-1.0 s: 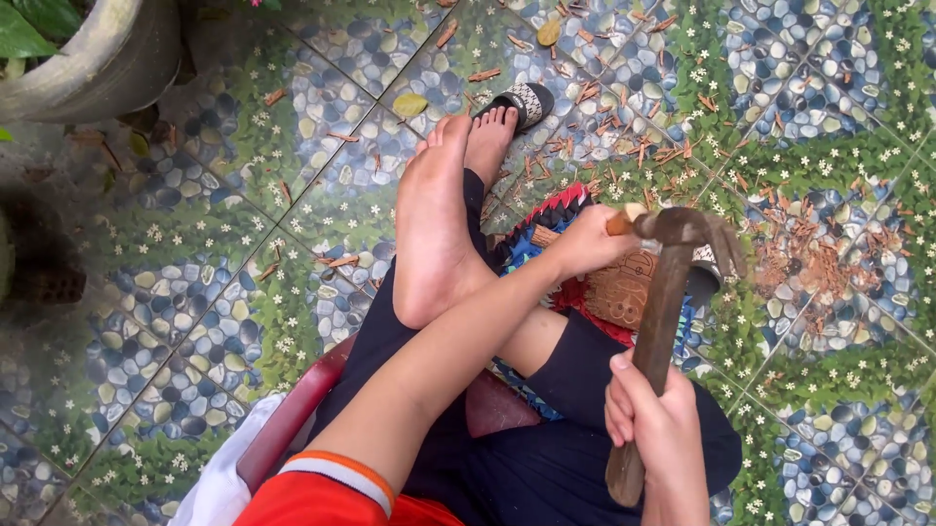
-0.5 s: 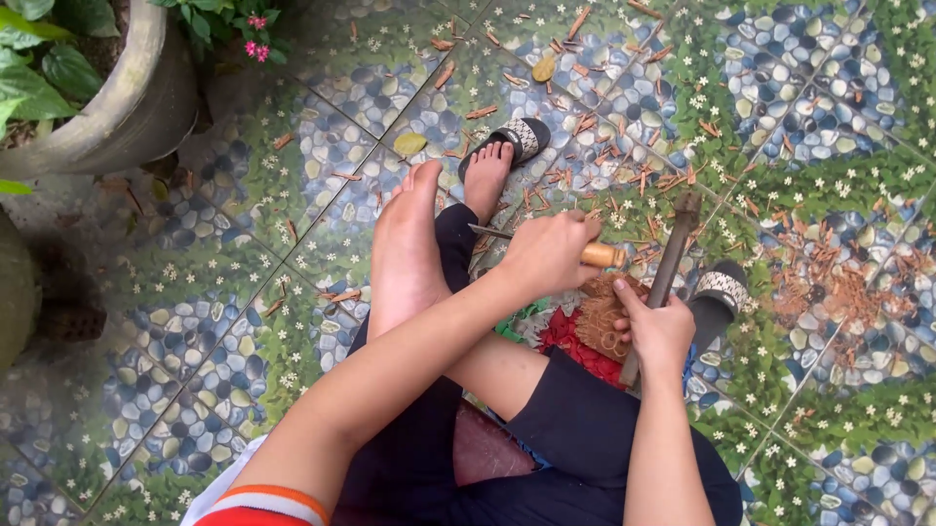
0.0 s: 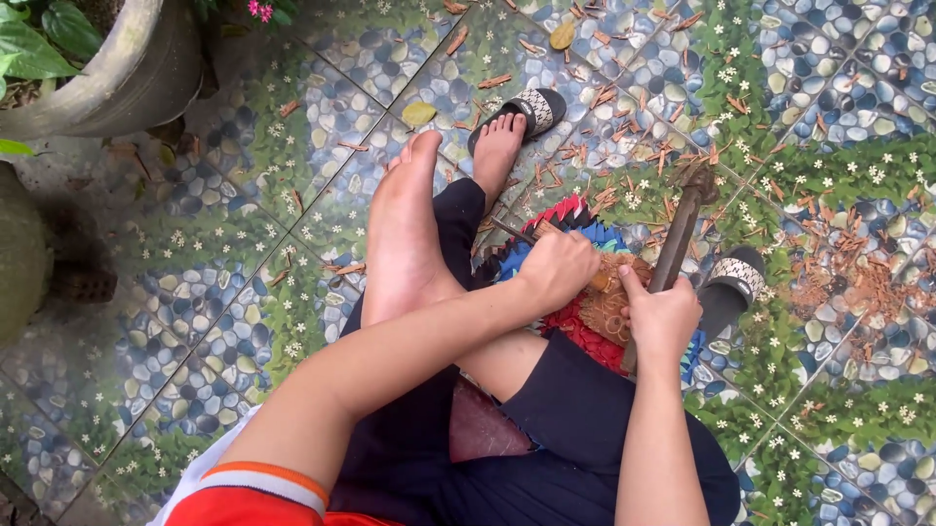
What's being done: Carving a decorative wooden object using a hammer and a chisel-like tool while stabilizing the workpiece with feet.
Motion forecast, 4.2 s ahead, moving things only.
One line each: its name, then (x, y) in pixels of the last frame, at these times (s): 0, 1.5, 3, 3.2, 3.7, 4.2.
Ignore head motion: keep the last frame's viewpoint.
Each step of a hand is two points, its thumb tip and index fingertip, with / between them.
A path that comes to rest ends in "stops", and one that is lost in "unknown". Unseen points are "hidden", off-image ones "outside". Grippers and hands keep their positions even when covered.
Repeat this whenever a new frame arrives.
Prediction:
claw hammer with wooden handle: (673, 256) (671, 258) (641, 321) (687, 357) (630, 345) (633, 351)
wooden-handled chisel: (553, 253) (591, 199) (604, 230) (597, 230) (605, 227) (605, 225)
left hand: (576, 272)/(574, 260) (634, 187)/(601, 226) (639, 222)/(596, 245) (640, 221)/(595, 248) (643, 238)/(599, 250) (642, 250)/(629, 240)
right hand: (625, 271)/(647, 290) (619, 274)/(644, 292) (589, 356)/(593, 389) (587, 387)/(586, 418) (576, 373)/(586, 409) (578, 376)/(587, 410)

